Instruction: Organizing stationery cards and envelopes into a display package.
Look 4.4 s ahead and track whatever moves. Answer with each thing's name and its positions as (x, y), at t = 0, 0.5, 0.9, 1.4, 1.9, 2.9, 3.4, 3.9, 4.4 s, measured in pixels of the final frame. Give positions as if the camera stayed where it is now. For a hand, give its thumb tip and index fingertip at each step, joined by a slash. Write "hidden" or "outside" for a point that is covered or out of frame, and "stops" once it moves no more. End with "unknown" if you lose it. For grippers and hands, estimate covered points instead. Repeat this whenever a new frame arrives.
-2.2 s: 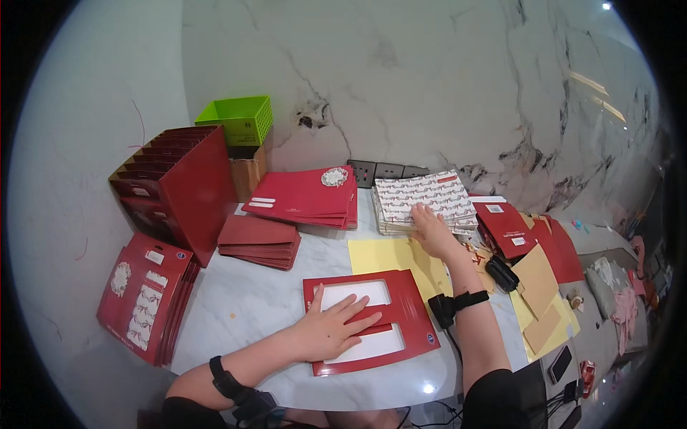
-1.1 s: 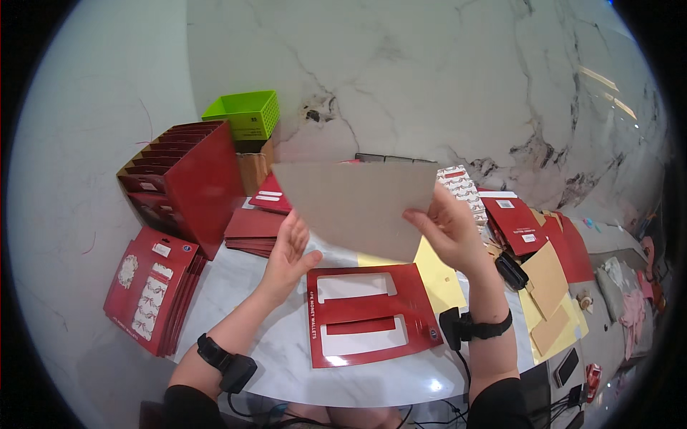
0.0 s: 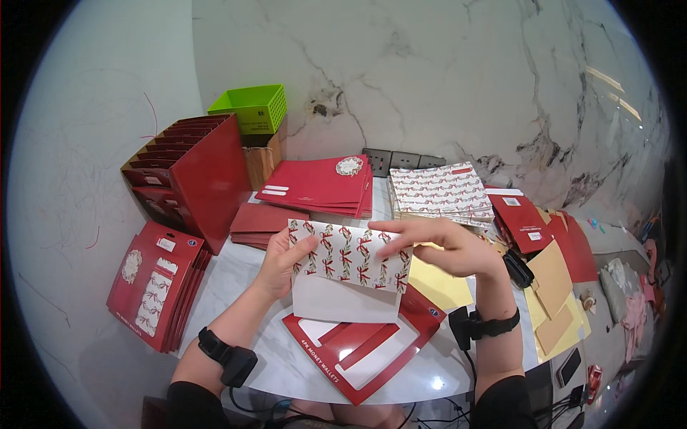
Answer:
white bow-patterned card: (349, 270) (356, 251) (342, 262) (333, 257) (337, 233) (368, 192) (368, 192) (339, 217) (321, 249)
dark red envelopes: (264, 219) (264, 219) (264, 219) (264, 219) (264, 219) (280, 210) (279, 217) (304, 241) (295, 247)
left hand: (315, 239)/(322, 231) (326, 250)/(335, 244) (295, 232)/(338, 228) (308, 246)/(335, 233) (314, 233)/(328, 228) (273, 218)/(277, 204) (279, 235)/(279, 229) (280, 212)/(285, 228) (287, 235)/(284, 226)
right hand: (416, 260)/(387, 257) (401, 236)/(402, 222) (386, 249)/(374, 242) (380, 269)/(366, 246) (371, 252)/(361, 235) (394, 213)/(391, 208) (393, 214)/(391, 209) (364, 242)/(356, 231) (342, 271)/(346, 256)

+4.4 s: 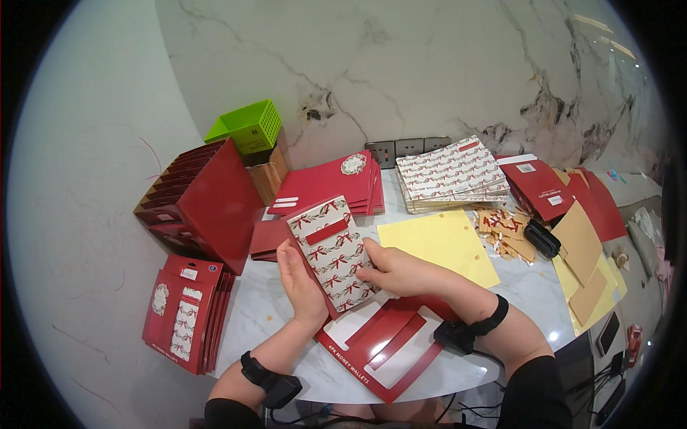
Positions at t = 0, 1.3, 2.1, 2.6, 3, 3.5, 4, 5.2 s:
white bow-patterned card: (334, 254) (338, 240) (313, 246) (322, 258) (312, 266) (306, 261) (311, 259) (337, 241)
dark red envelopes: (304, 258) (371, 254) (325, 255) (310, 234) (302, 241) (300, 245) hidden hidden
white bow-patterned card: (450, 168) (427, 145) (378, 206) (365, 232) (346, 228) (343, 209) (340, 250) (342, 209)
left hand: (297, 247)/(294, 238) (334, 255)/(337, 231) (304, 251)/(319, 227) (307, 261)/(320, 258) (311, 264)/(326, 257) (302, 257)/(316, 253) (315, 255)/(338, 234) (336, 254)/(311, 220)
right hand: (359, 272)/(361, 257) (465, 160)/(459, 149) (416, 212)/(405, 158) (392, 241)/(370, 204) (380, 252)/(366, 230) (382, 243)/(366, 203) (366, 253)/(342, 224) (371, 246)/(366, 212)

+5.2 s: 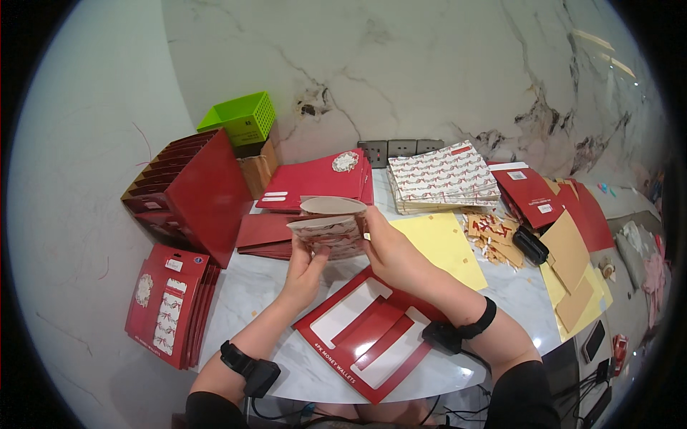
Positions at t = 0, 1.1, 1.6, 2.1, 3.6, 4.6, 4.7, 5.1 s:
red windowed display package: (376, 331) (376, 331) (376, 331) (376, 331) (376, 331) (389, 315) stops
white bow-patterned card: (327, 237) (342, 242) (359, 223) (371, 243) (358, 229) (473, 317) (463, 312) (459, 307)
dark red envelopes: hidden hidden (330, 213) (360, 221) (349, 207) hidden hidden hidden
left hand: (326, 250)/(302, 215) (334, 256)/(325, 230) (341, 261)/(337, 238) (347, 277)/(350, 254) (333, 253)/(335, 251) (372, 313)/(402, 302) (374, 312)/(404, 301) (383, 319)/(404, 307)
right hand: (362, 244)/(358, 209) (365, 247)/(357, 239) (370, 236)/(367, 236) (394, 214)/(386, 208) (410, 209)/(398, 182) (493, 288)/(476, 267) (485, 288)/(468, 268) (485, 293)/(475, 274)

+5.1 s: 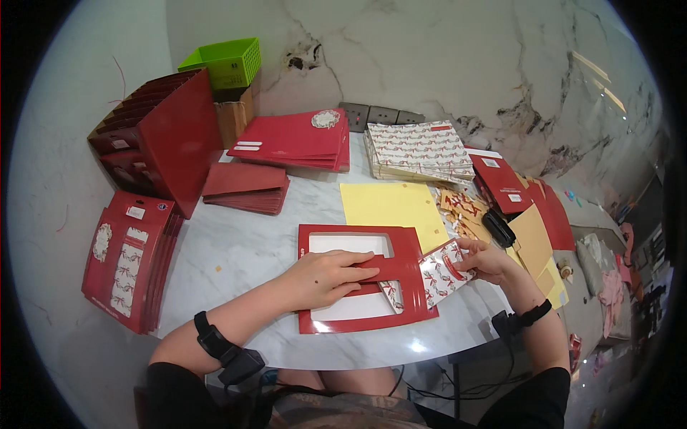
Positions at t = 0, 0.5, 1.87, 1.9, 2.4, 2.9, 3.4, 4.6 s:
red windowed display package: (365, 279) (368, 279) (362, 280) (362, 280) (355, 272) (357, 273) (342, 282) (334, 260)
white bow-patterned card: (426, 279) (434, 278) (426, 258) (426, 260) (421, 261) (408, 273) (364, 301) (326, 285)
left hand: (354, 283)/(378, 270) (356, 286)/(376, 273) (363, 308)/(374, 276) (363, 309)/(374, 276) (362, 301)/(367, 276) (351, 284)/(372, 278) (357, 288)/(377, 279) (348, 265)/(355, 259)
right hand: (454, 267)/(444, 247) (460, 263)/(450, 241) (444, 237)/(427, 218) (444, 238)/(426, 219) (449, 245)/(440, 223) (440, 262)/(436, 238) (412, 284)/(409, 263) (384, 256)/(369, 253)

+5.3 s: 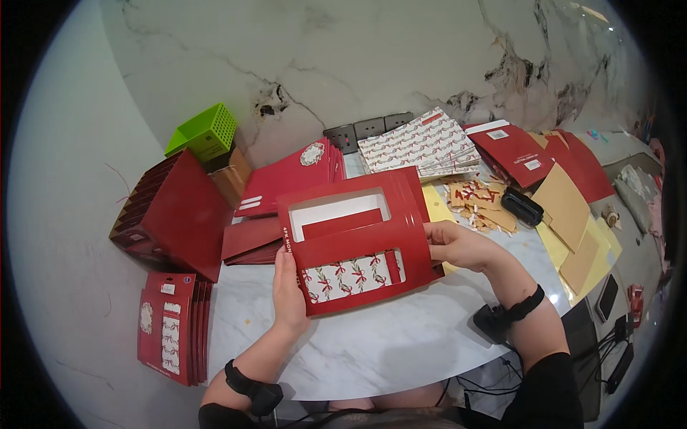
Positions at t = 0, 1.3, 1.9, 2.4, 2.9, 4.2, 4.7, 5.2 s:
red windowed display package: (357, 242) (358, 240) (372, 263) (373, 262) (374, 262) (369, 241) (354, 234) (346, 232)
white bow-patterned card: (352, 277) (362, 277) (378, 283) (371, 286) (371, 285) (366, 272) (359, 278) (355, 275)
left hand: (286, 253)/(299, 238) (330, 267)/(305, 239) (367, 299)/(378, 271) (371, 304)/(381, 274) (376, 318)/(366, 260) (298, 251)/(309, 236) (291, 264)/(314, 249) (335, 275)/(323, 253)
right hand: (416, 253)/(401, 245) (415, 244)/(406, 241) (411, 258)/(404, 258) (411, 262)/(402, 260) (409, 267)/(393, 257) (411, 236)/(404, 236) (408, 257)/(400, 227) (404, 251)/(398, 218)

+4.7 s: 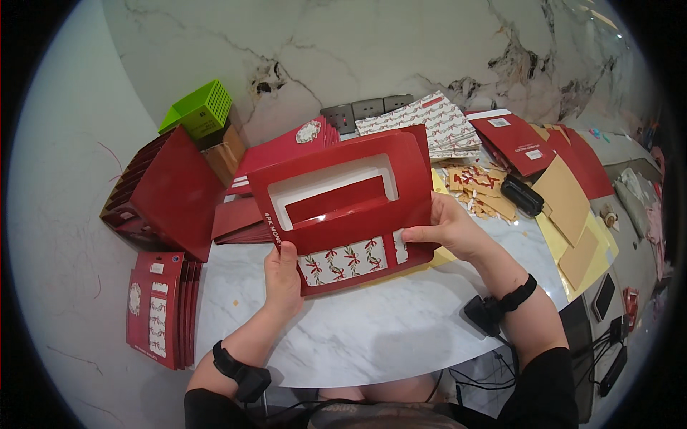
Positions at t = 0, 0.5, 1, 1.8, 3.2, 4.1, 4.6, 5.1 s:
red windowed display package: (347, 212) (339, 210) (340, 213) (346, 224) (385, 281) stops
white bow-patterned card: (351, 258) (347, 254) (348, 255) (354, 255) (372, 313) stops
left hand: (281, 242)/(305, 228) (326, 255)/(314, 233) (325, 256)/(313, 232) (319, 245)/(319, 233) (353, 275)/(355, 265) (371, 288)/(365, 244) (370, 286)/(356, 244) (367, 286)/(343, 231)
right hand: (404, 239)/(396, 207) (400, 232)/(394, 197) (394, 237)/(395, 208) (388, 252)/(405, 193) (388, 269)/(377, 265) (397, 292)/(371, 240) (385, 253)/(370, 207) (327, 159)/(342, 164)

